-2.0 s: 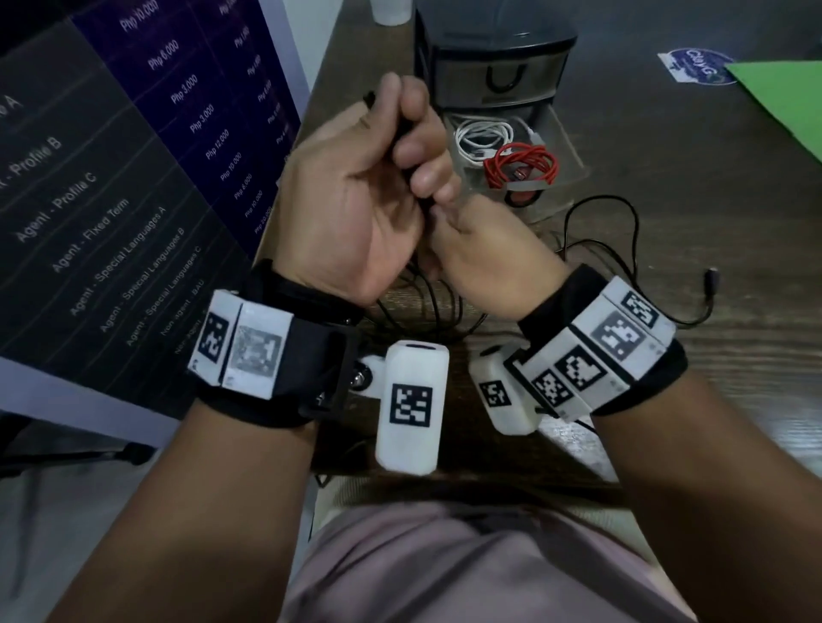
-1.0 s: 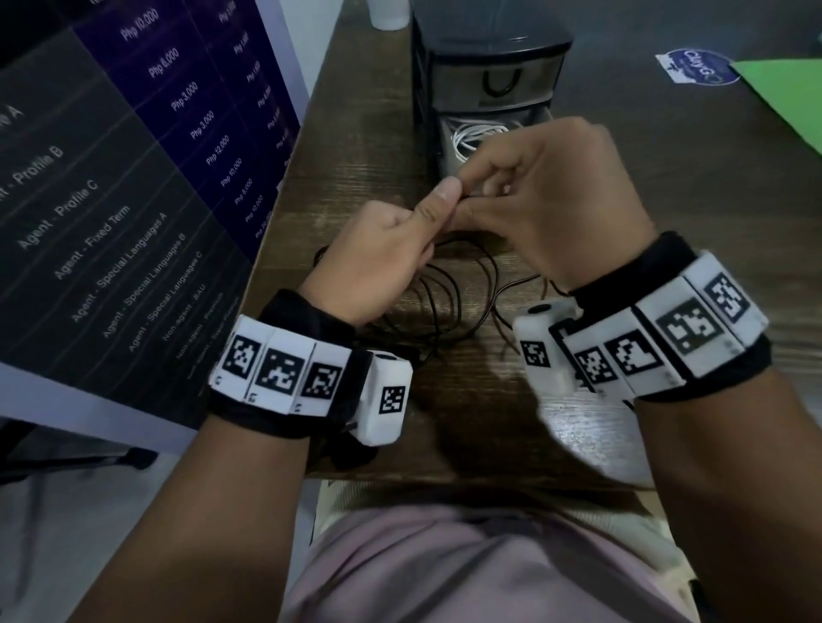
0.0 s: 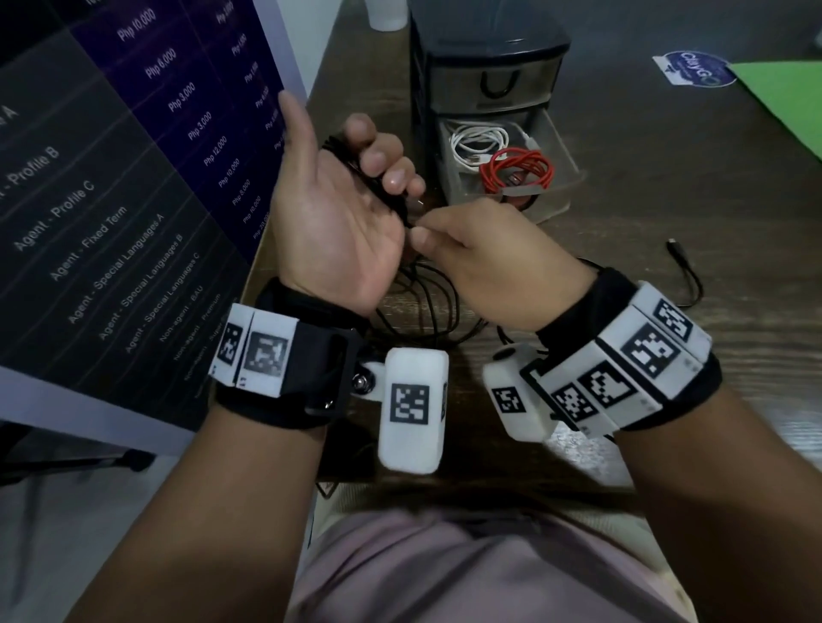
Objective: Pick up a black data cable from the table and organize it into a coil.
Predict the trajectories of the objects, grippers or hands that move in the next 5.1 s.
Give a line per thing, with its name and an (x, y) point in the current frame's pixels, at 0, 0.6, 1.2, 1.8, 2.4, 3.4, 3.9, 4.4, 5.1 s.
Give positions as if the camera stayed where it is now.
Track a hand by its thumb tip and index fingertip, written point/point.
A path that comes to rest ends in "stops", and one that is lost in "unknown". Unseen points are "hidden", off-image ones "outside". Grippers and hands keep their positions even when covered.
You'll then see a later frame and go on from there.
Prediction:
black data cable: (372, 180) (436, 226) (404, 193) (358, 161) (437, 184) (304, 126) (442, 156) (341, 170) (364, 190)
left hand: (290, 101)/(367, 142) (426, 151)/(427, 257) (421, 136)/(408, 226) (336, 84)/(373, 123) (421, 150)/(412, 270) (345, 104)/(363, 125) (427, 139)/(404, 254) (312, 94)/(359, 185) (378, 153)/(392, 234)
right hand: (413, 234)/(434, 271) (436, 223)/(440, 240) (430, 177)/(427, 211) (411, 225)/(410, 267) (454, 157)/(453, 173) (411, 218)/(460, 270) (441, 155)/(450, 158) (409, 185)/(403, 215) (416, 201)/(419, 229)

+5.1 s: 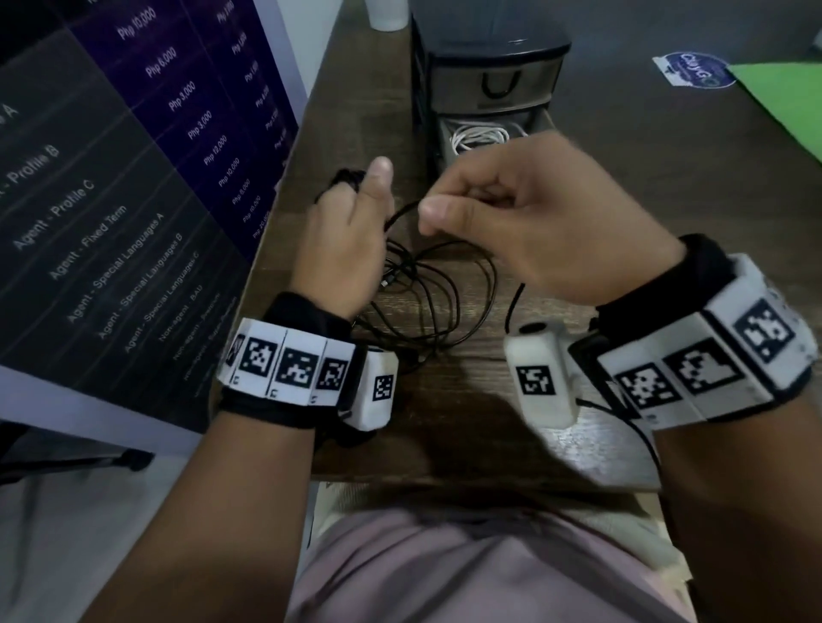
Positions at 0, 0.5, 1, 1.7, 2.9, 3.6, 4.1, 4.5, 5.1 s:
black data cable: (366, 190) (382, 193) (329, 169) (396, 205) (420, 225) (452, 228) (460, 221) (455, 218) (463, 240)
left hand: (380, 152)/(393, 233) (405, 140)/(376, 235) (297, 85)/(335, 138) (412, 134)/(368, 249) (448, 123)/(410, 229) (459, 160)/(463, 196) (431, 152)/(445, 200) (419, 155)/(437, 202) (436, 174)/(463, 227)
right hand: (418, 201)/(421, 229) (436, 160)/(427, 189) (398, 256)/(394, 283) (423, 172)/(409, 180) (436, 147)/(421, 162) (466, 165)/(464, 201) (481, 173)/(465, 163) (470, 190)/(451, 197) (449, 219)/(469, 179)

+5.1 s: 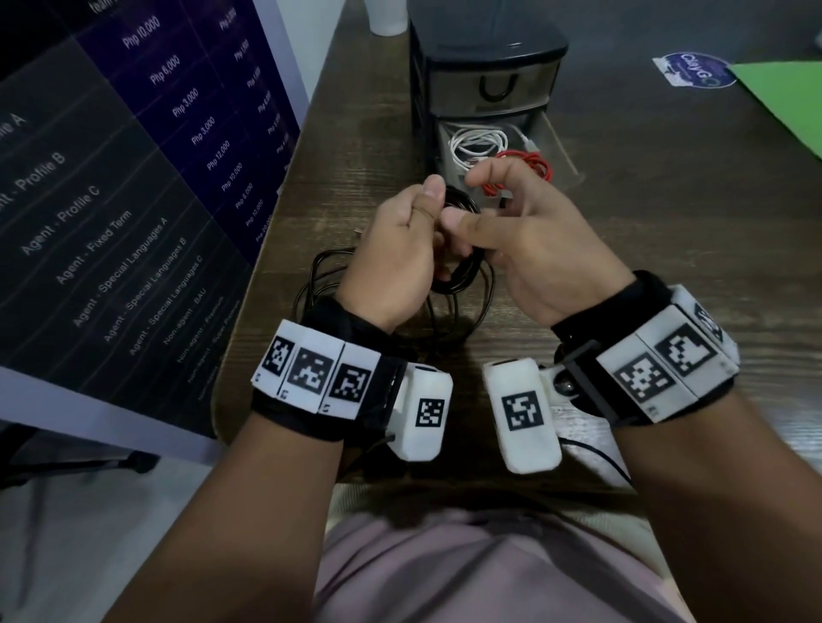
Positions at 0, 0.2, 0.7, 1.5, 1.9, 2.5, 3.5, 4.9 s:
black data cable: (460, 241) (459, 227) (454, 227) (420, 207) (435, 208) (432, 209) (468, 170) (460, 215)
left hand: (432, 177)/(460, 229) (433, 166)/(450, 219) (437, 177)/(441, 214) (384, 146)/(405, 180) (392, 159)/(421, 188) (389, 155)/(436, 179) (427, 195)/(423, 170) (451, 243)/(450, 192)
right hand: (446, 221)/(465, 182) (441, 232)/(459, 180) (453, 239)/(432, 232) (461, 233)/(465, 211) (469, 202)/(458, 172) (466, 196)/(451, 188) (501, 176)/(489, 152) (474, 198)/(467, 179)

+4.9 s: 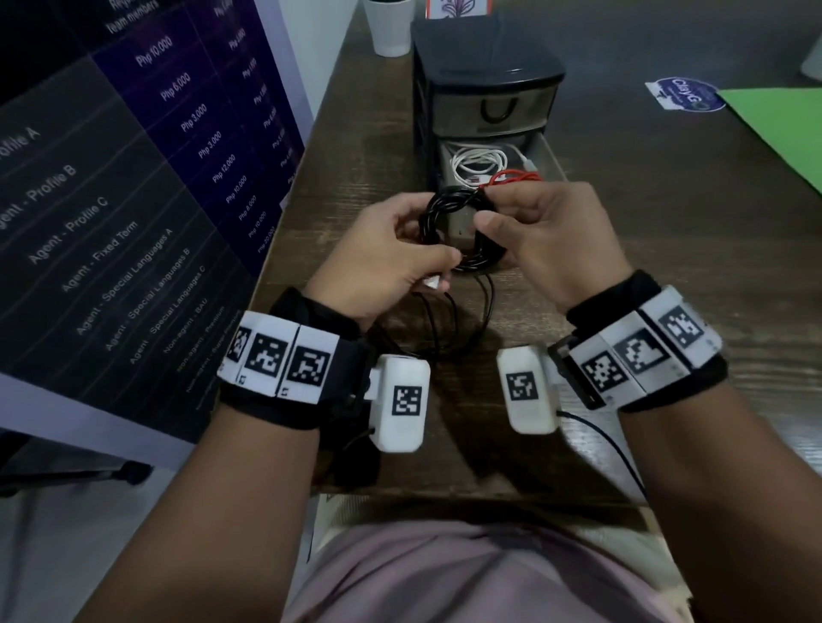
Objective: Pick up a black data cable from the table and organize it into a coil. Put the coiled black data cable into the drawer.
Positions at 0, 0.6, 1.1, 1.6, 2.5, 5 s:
black data cable: (462, 231) (534, 205) (499, 170) (487, 171) (530, 224) (478, 96)
translucent plastic drawer with black handle: (493, 112) (493, 112) (493, 112) (481, 111) (513, 152) (514, 143)
left hand: (453, 258)/(453, 210) (341, 179)/(360, 160) (434, 124)/(453, 110) (423, 105)/(461, 56) (411, 89)/(463, 57) (402, 131)/(440, 63)
right hand: (475, 215)/(469, 197) (544, 190)/(541, 167) (507, 148)/(507, 123) (487, 149)/(492, 116) (525, 203)/(517, 178) (479, 30)/(457, 52)

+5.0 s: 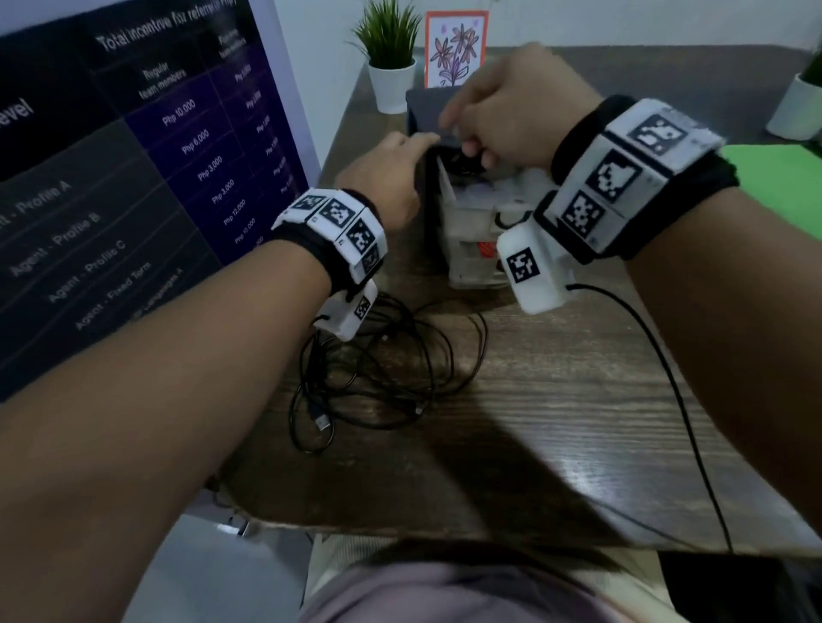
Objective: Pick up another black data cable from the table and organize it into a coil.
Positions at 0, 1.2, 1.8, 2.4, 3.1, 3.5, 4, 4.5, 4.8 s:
black data cable: (370, 367) (394, 326) (386, 279) (461, 298) (452, 275) (460, 301) (463, 294) (434, 257) (442, 247)
left hand: (400, 189)/(435, 132) (390, 228)/(401, 233) (389, 257)/(361, 285) (427, 274)/(445, 249) (443, 282)/(448, 285) (430, 321)/(409, 316) (455, 253)/(433, 281) (444, 247)/(436, 277) (423, 250)/(400, 292)
right hand: (467, 111)/(448, 127) (400, 250)/(404, 258) (635, 123)/(631, 139) (430, 251)/(449, 249) (566, 144)/(540, 182) (639, 132)/(633, 149) (551, 188)/(550, 137) (487, 182)/(482, 201) (630, 112)/(603, 150)

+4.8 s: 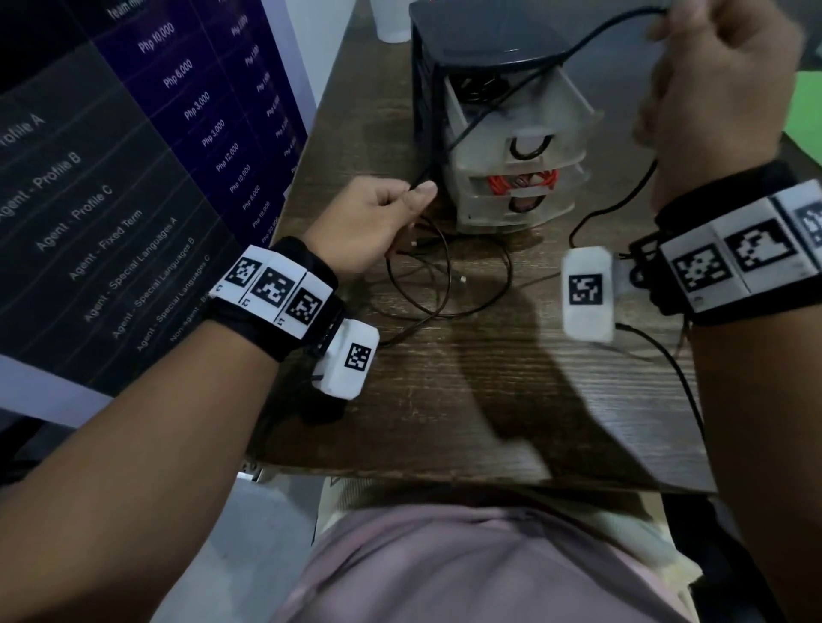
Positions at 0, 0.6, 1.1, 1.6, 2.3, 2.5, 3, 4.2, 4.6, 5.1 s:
black data cable: (456, 144) (461, 178) (477, 136) (434, 193) (458, 109) (433, 117) (443, 144) (423, 241) (510, 281) (513, 280)
left hand: (430, 182)/(405, 228) (475, 182)/(452, 222) (431, 168)/(411, 227) (477, 208)/(435, 228) (410, 167)/(388, 222) (409, 146)/(379, 202) (449, 165)/(418, 222) (437, 115)/(447, 163) (472, 141)/(444, 236) (494, 168)/(438, 229)
right hand: outside/(645, 47) (459, 143)/(471, 169) (593, 33)/(581, 68) (434, 179)/(433, 175) (640, 13)/(615, 38) (594, 98)/(587, 26) (479, 107)/(466, 124) (409, 253)/(432, 294) (473, 165)/(474, 183) (478, 138)/(490, 162)

